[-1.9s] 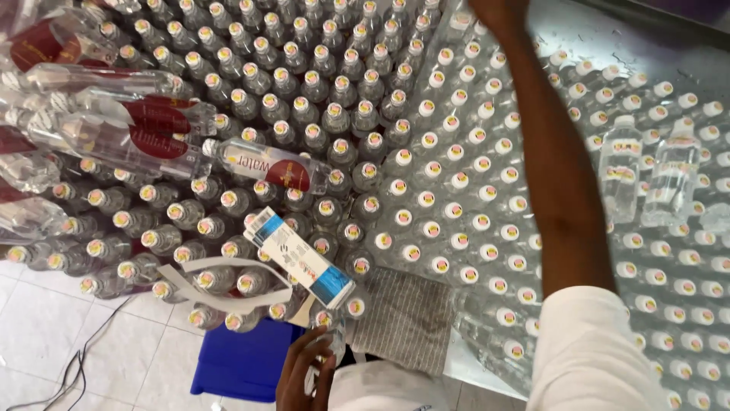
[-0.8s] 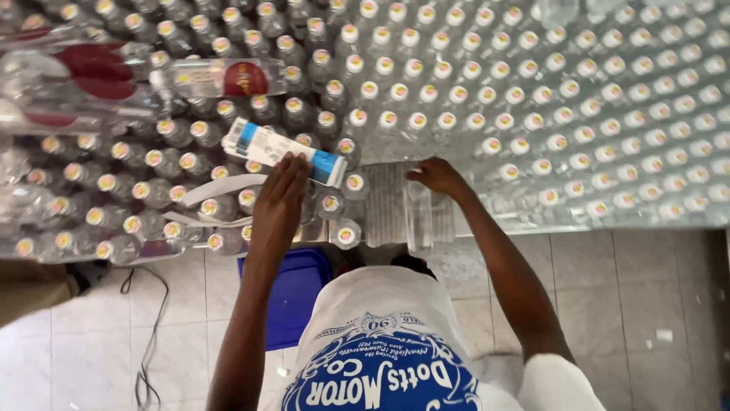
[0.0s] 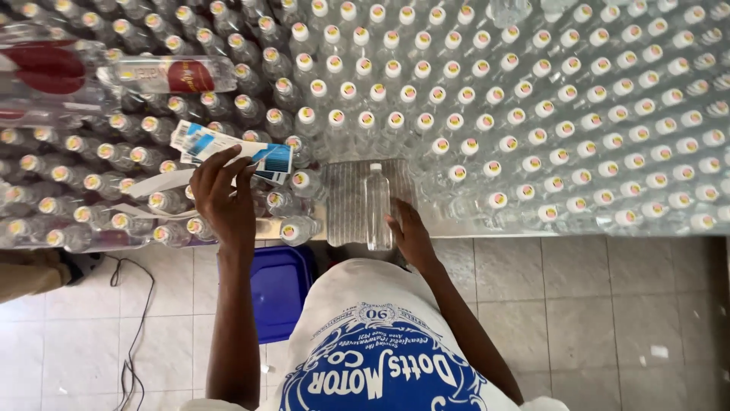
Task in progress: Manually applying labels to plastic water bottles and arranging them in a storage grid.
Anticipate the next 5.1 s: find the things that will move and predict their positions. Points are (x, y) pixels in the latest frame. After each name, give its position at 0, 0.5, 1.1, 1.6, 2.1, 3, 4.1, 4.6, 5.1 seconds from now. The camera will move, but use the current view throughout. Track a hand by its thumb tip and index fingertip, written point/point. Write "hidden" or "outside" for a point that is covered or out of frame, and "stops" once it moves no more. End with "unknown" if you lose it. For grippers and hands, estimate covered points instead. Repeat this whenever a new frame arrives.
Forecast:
blue and white bottle label: (236, 152) (398, 200) (444, 220) (419, 214) (437, 203) (449, 200) (384, 212) (384, 232) (383, 232)
white label backing strip: hidden hidden hidden hidden hidden (195, 178) (177, 204) stops
left hand: (251, 159)/(249, 161) (383, 202)/(380, 191) (433, 213)/(436, 211) (417, 197)/(415, 184) (426, 233)/(427, 203) (122, 182)/(145, 198) (358, 221)/(356, 211) (368, 229)/(361, 234) (371, 225)/(364, 231)
right hand: (387, 218)/(394, 197) (389, 213)/(409, 180) (448, 207)/(448, 198) (466, 211)/(470, 192) (435, 220)/(442, 218) (494, 196)/(494, 190) (408, 231)/(397, 229) (396, 229)/(398, 235) (397, 231)/(400, 233)

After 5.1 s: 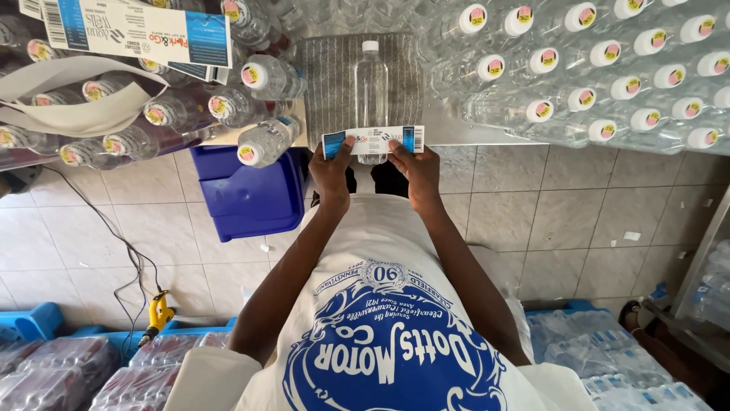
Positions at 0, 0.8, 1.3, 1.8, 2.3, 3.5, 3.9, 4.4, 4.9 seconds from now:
clear plastic water bottle: (371, 102) (371, 102) (371, 102) (384, 120) (358, 125) (416, 188) (429, 83) outside outside
blue and white bottle label: (373, 142) (373, 143) (374, 141) (422, 182) (407, 158) (337, 175) (331, 135) hidden hidden
left hand: (357, 135)/(349, 142) (355, 136)/(347, 143) (360, 135)/(351, 146) (374, 197)/(332, 106) (368, 101)/(332, 74) (335, 170)/(335, 133) (366, 181)/(349, 85) (298, 92)/(299, 67) (296, 71)/(300, 54)
right hand: (390, 142)/(394, 142) (390, 145)/(394, 144) (380, 148)/(391, 142) (414, 211)/(446, 160) (384, 191)/(415, 144) (356, 213)/(425, 130) (406, 138)/outside unknown

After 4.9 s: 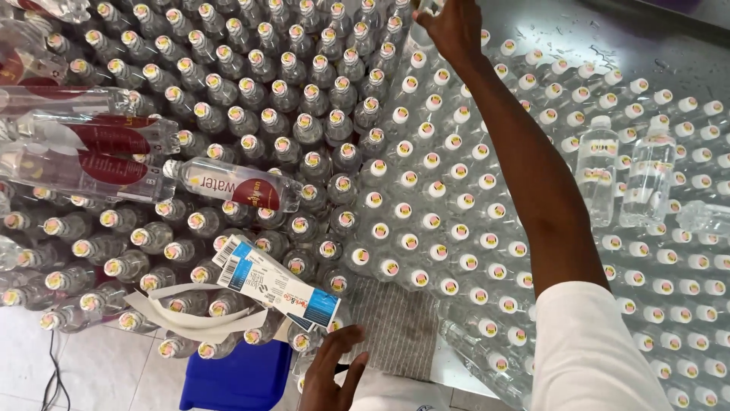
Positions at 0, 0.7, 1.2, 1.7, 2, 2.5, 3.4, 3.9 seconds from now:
clear plastic water bottle: hidden hidden hidden hidden (568, 215) (400, 349) (402, 409) (402, 409)
blue and white bottle label: (281, 288) (281, 288) (281, 288) (281, 288) (287, 288) (281, 288) (386, 356) (430, 385)
left hand: (364, 354)/(366, 335) (357, 345)/(362, 331) (359, 347)/(361, 333) (315, 359)/(322, 340) (253, 315)/(264, 292) (260, 320)/(271, 312) (381, 410)/(372, 386) outside/(428, 400)
right hand: (411, 15)/outside (405, 43)/(427, 24) unknown

